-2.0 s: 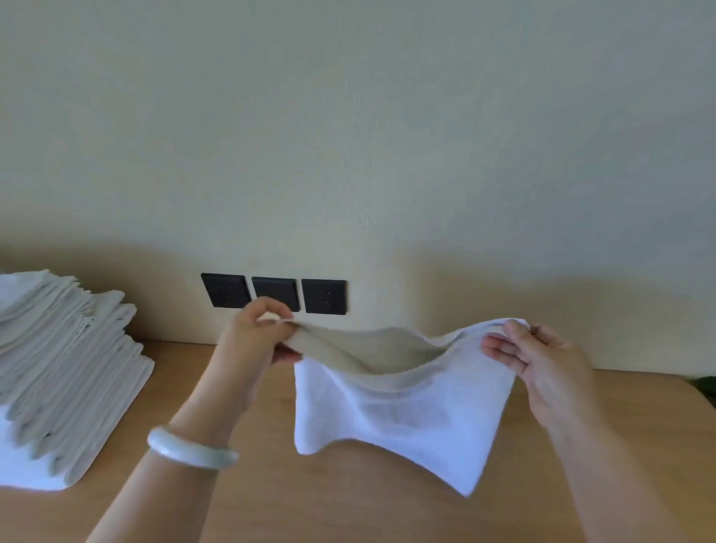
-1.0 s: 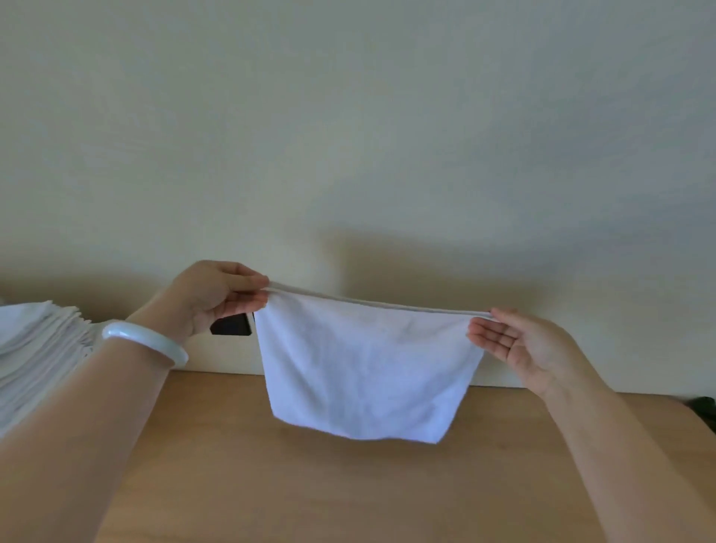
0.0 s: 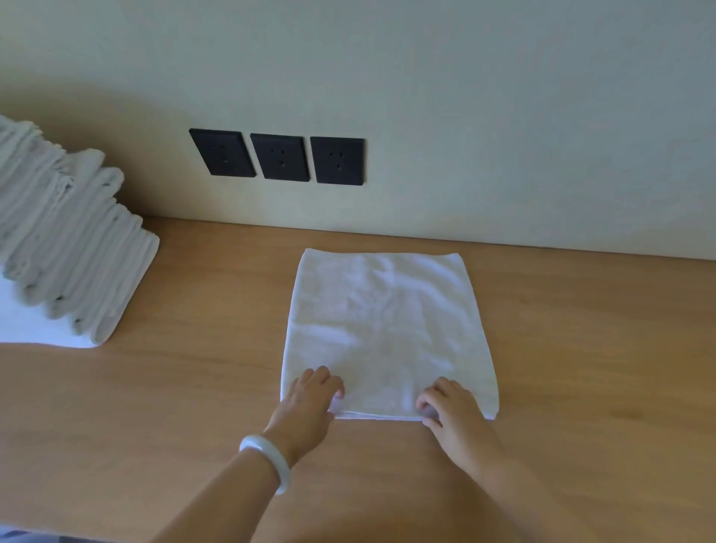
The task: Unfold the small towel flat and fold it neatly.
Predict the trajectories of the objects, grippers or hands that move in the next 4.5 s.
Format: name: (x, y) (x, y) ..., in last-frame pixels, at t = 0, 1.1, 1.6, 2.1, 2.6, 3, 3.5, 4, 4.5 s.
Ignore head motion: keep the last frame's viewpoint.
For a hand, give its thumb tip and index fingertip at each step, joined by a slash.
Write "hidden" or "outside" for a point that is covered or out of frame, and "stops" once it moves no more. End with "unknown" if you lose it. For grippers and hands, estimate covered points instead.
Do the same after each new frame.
small white towel: (387, 334) (387, 346) (387, 346) (387, 346) (386, 352) (387, 345) (388, 360) stops
left hand: (332, 412)/(342, 396) (317, 379)/(300, 344) (346, 333)/(336, 311) (306, 309)/(297, 294) (303, 270)/(292, 264) (313, 262)/(315, 247) (319, 283)/(305, 263) (328, 276)/(314, 257) (343, 352)/(341, 321)
right hand: (430, 427)/(424, 415) (399, 380)/(413, 349) (379, 325)/(387, 315) (438, 303)/(450, 290) (445, 285)/(453, 276) (452, 276)/(458, 254) (444, 282)/(464, 270) (434, 281)/(450, 266) (422, 353)/(431, 325)

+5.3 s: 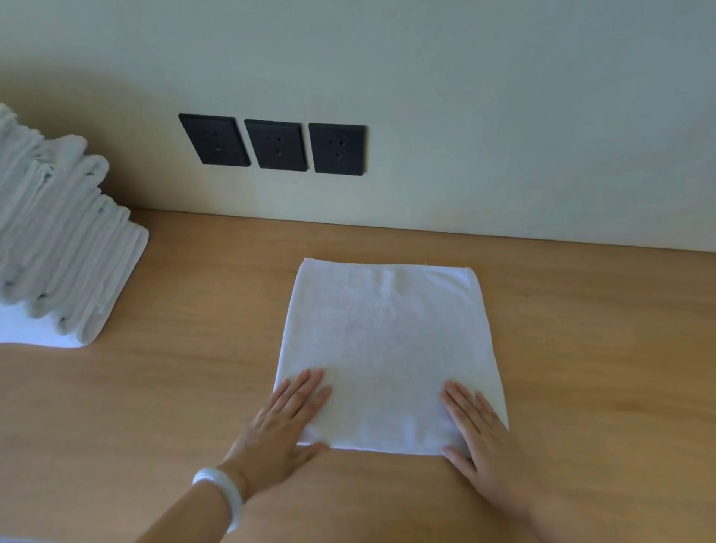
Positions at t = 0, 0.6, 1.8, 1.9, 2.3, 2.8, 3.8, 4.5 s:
small white towel: (389, 354) (388, 350) (385, 332) (386, 330) (388, 328) (388, 328) (385, 330) (384, 333)
left hand: (321, 441)/(323, 390) (298, 343)/(305, 338) (287, 294)/(287, 303) (291, 292)/(288, 298) (363, 323)/(360, 304) (306, 317)/(288, 288) (277, 367)/(282, 372) (339, 331)/(332, 300)
right hand: (444, 441)/(443, 394) (501, 360)/(476, 348) (468, 282)/(468, 287) (468, 286)/(474, 288) (371, 321)/(372, 298) (467, 308)/(481, 287) (491, 368)/(490, 373) (407, 323)/(406, 298)

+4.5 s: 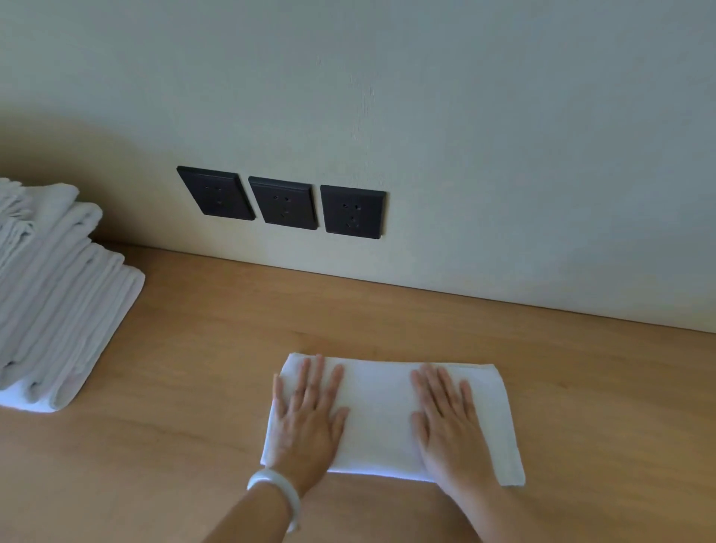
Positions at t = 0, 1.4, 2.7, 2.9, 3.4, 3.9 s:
small white towel: (392, 419) (42, 347) outside outside outside outside
left hand: (339, 413)/(335, 372) outside outside outside outside outside
right hand: (419, 411)/(419, 376) (188, 232)/(199, 214) outside outside outside outside

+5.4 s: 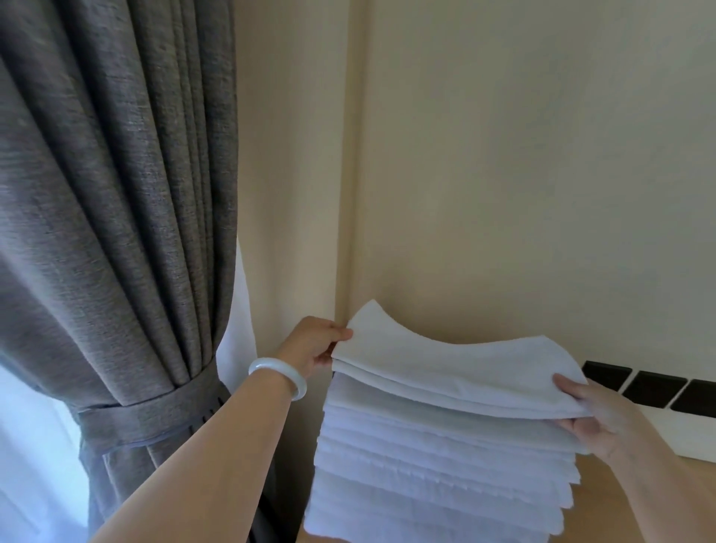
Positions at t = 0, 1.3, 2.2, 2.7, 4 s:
left hand: (352, 337)/(348, 338) (315, 401)/(326, 389) (300, 448)/(315, 411) (308, 462)/(321, 435) (325, 375)/(340, 385)
right hand: (546, 380)/(548, 377) (378, 410)/(382, 357) (355, 392)/(365, 376) (354, 422)/(360, 377) (344, 371)/(348, 341)

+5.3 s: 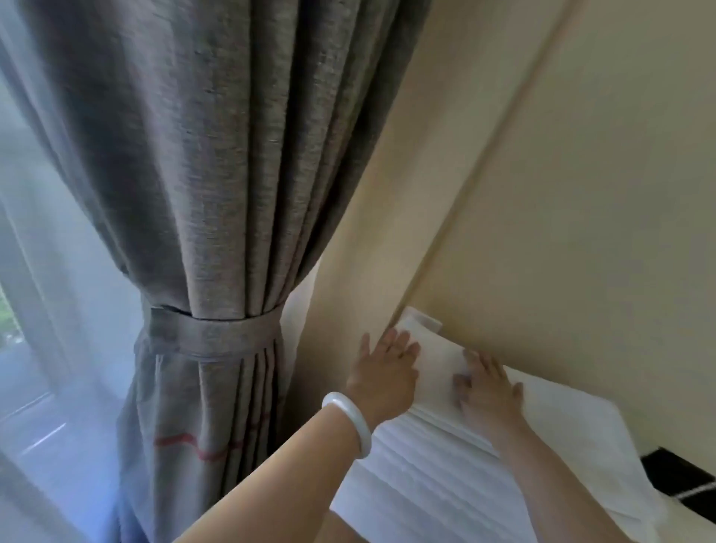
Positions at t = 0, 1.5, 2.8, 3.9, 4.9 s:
small white towel: (524, 416) (498, 405) (495, 399) (499, 403) (523, 417)
left hand: (410, 367)/(413, 340) (478, 468)/(512, 443) (543, 467)/(524, 405) (468, 471)/(494, 450) (438, 397)/(454, 377)
right hand: (460, 371)/(468, 346) (639, 516)/(647, 527) (626, 455)/(635, 478) (631, 505)/(637, 506) (550, 485)/(537, 432)

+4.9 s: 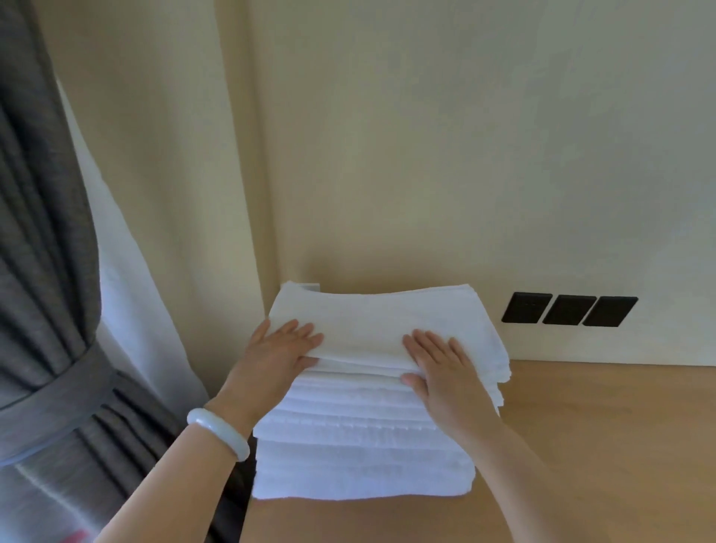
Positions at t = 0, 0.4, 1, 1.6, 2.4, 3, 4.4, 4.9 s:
stack of folded white towels: (375, 414) (375, 414) (375, 414) (375, 414) (375, 414) (375, 414) (379, 406) (386, 405)
left hand: (315, 351)/(326, 325) (282, 355)/(244, 340) (288, 377)/(312, 325) (309, 390)/(306, 320) (325, 413)/(335, 406) (303, 487)/(316, 462) (271, 384)/(278, 383) (274, 381)/(281, 381)
right hand: (408, 369)/(405, 332) (365, 383)/(355, 373) (371, 387)/(357, 360) (451, 407)/(445, 336) (467, 399)/(464, 392) (433, 500)/(422, 466) (475, 422)/(463, 416) (362, 426)/(366, 411)

